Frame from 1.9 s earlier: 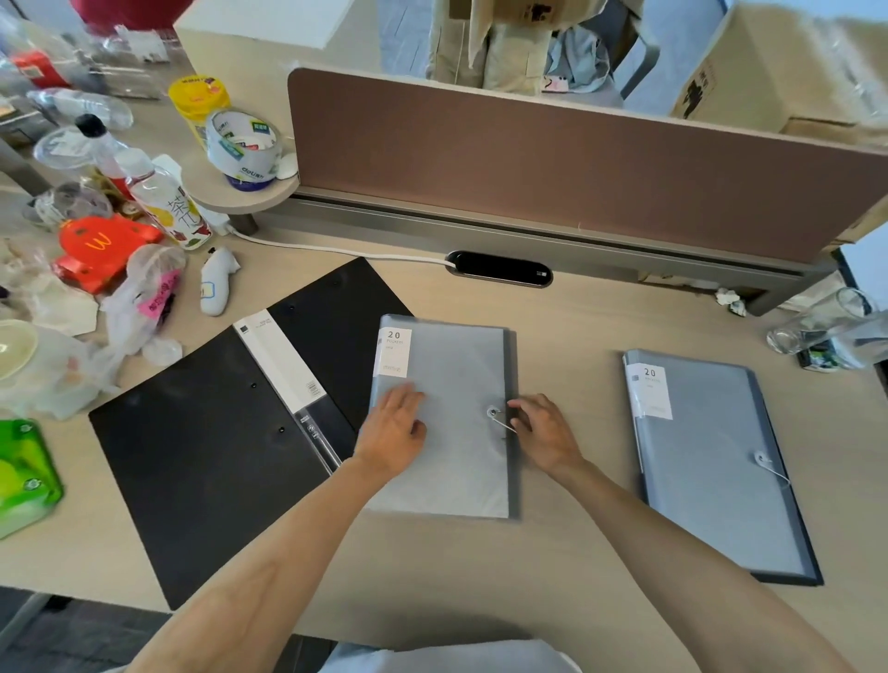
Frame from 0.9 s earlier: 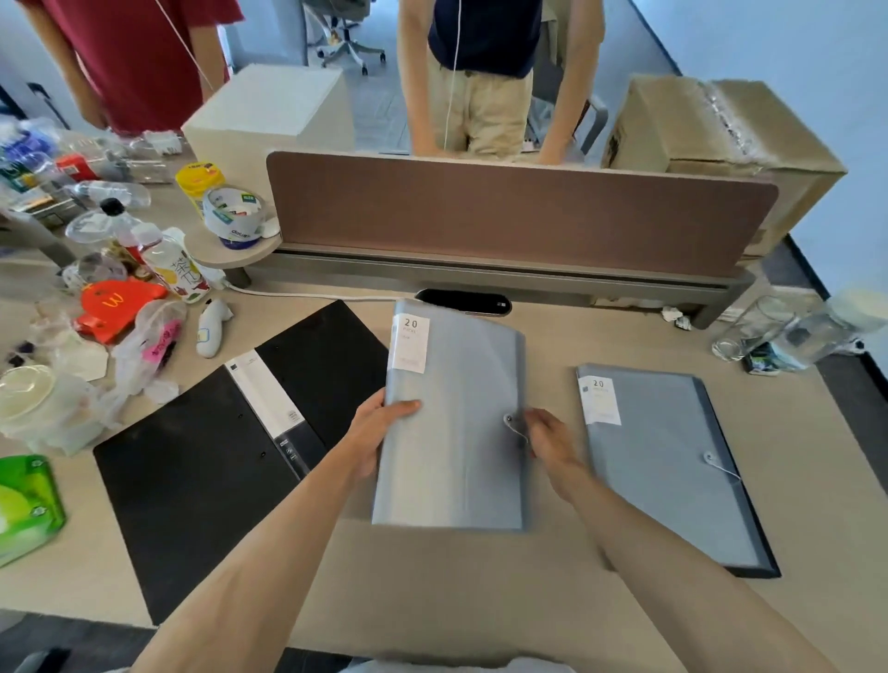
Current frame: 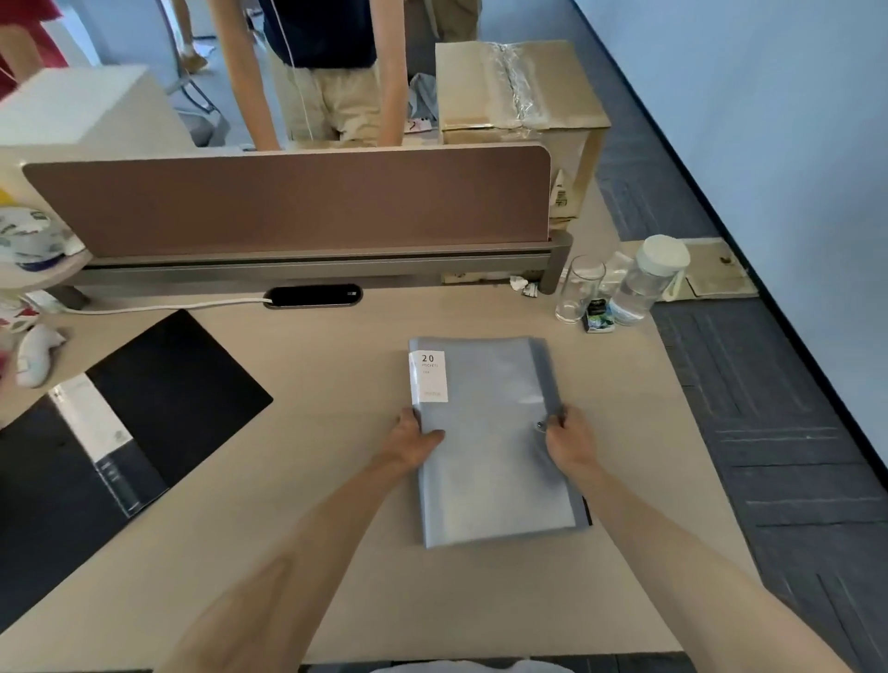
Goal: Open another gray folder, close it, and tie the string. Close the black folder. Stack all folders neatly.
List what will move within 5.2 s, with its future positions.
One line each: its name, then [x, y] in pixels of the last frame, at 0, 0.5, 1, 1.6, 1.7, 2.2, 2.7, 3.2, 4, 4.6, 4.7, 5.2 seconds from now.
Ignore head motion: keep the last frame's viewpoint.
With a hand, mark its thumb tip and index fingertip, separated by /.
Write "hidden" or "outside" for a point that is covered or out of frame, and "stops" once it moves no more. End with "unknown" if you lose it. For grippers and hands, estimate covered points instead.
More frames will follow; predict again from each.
gray folder with string closure: [493, 437] [490, 440] [491, 408] [491, 408] [491, 408] [491, 408] [491, 408] [491, 408] [491, 408] [507, 432] [516, 438] [533, 445]
gray folder with string closure: [338, 444] [338, 444] [338, 444] [338, 444] [338, 444] [338, 444] [338, 444] [338, 444] [338, 444] [338, 444] [338, 444] [448, 466]
black folder with white spine label: [104, 444] [104, 444] [104, 444] [122, 455] [130, 459] [149, 454] [125, 473] [165, 350] [277, 440] stops
left hand: [440, 430]/[419, 419] [433, 431]/[420, 418] [342, 441]/[336, 420] [127, 504]/[141, 481] [119, 491]/[121, 467] [116, 506]/[116, 465] [104, 519]/[114, 492] [54, 401]/[20, 403] [190, 471]/[182, 445] [333, 470]/[350, 442] [364, 467]/[380, 442] [472, 433]/[445, 425]
right hand: [553, 419]/[547, 418] [555, 418]/[553, 430] [412, 401]/[413, 406] [221, 445]/[225, 448] [215, 427]/[221, 414] [235, 399]/[262, 401] [210, 431]/[204, 434] [233, 375]/[221, 367] [315, 422]/[329, 410] [428, 456]/[421, 458] [455, 448]/[447, 448] [537, 436]/[574, 422]

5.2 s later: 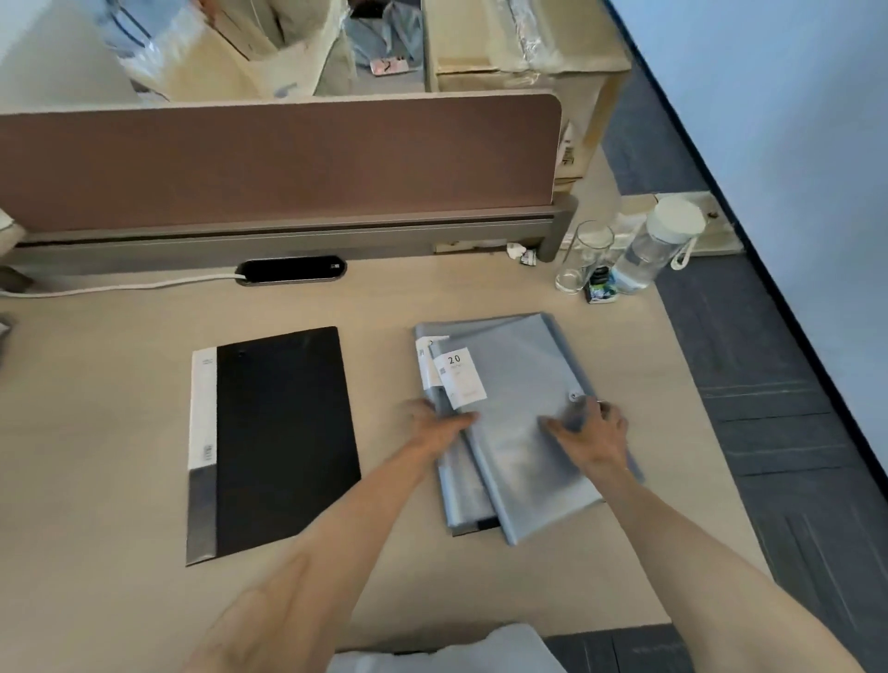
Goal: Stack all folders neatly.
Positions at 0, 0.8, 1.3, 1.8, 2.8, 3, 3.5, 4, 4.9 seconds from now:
gray folder with string closure: [534, 420] [330, 424] [315, 434] [347, 423] [362, 364] [368, 360] [370, 357] [422, 357] [485, 375]
gray folder with string closure: [465, 472] [272, 311] [251, 331] [304, 304] hidden hidden hidden hidden hidden
black folder with white spine label: [271, 441] [271, 441] [194, 532] [383, 503] [316, 289] [319, 286] [326, 283] [396, 253] [572, 420]
left hand: [477, 418]/[447, 409] [244, 406]/[229, 401] [225, 432]/[205, 426] [250, 437]/[245, 412] [250, 401]/[235, 338] [249, 383]/[241, 335] [265, 414]/[248, 341] [308, 390]/[300, 336] [448, 358]/[423, 331]
right hand: [543, 417]/[580, 400] [364, 387]/[377, 378] [306, 420]/[348, 400] [351, 410]/[385, 405] [383, 383]/[398, 342] [387, 363]/[401, 341] [385, 365]/[398, 347] [437, 381]/[456, 373] [530, 334]/[540, 342]

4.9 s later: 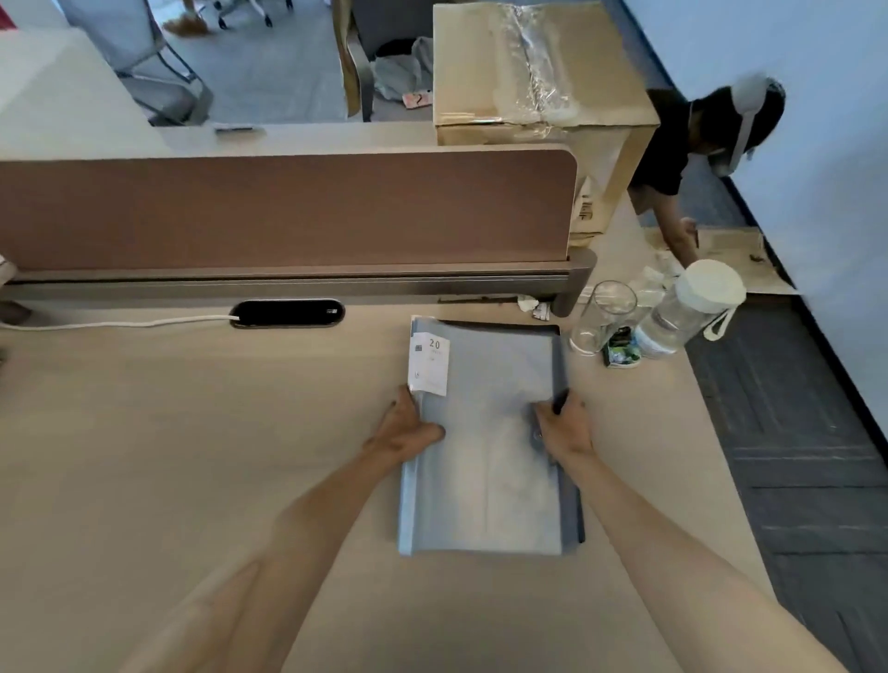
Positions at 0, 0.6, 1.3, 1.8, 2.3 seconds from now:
gray folder with string closure: [488, 436] [500, 409] stops
black folder with white spine label: [579, 513] [589, 484] stops
left hand: [440, 430]/[416, 395] [458, 401]/[432, 380] [464, 377]/[432, 373] [463, 375]/[432, 360] [457, 380]/[431, 372]
right hand: [536, 405]/[547, 413] [544, 377]/[558, 388] [550, 376]/[566, 380] [559, 371]/[568, 372] [557, 385]/[569, 385]

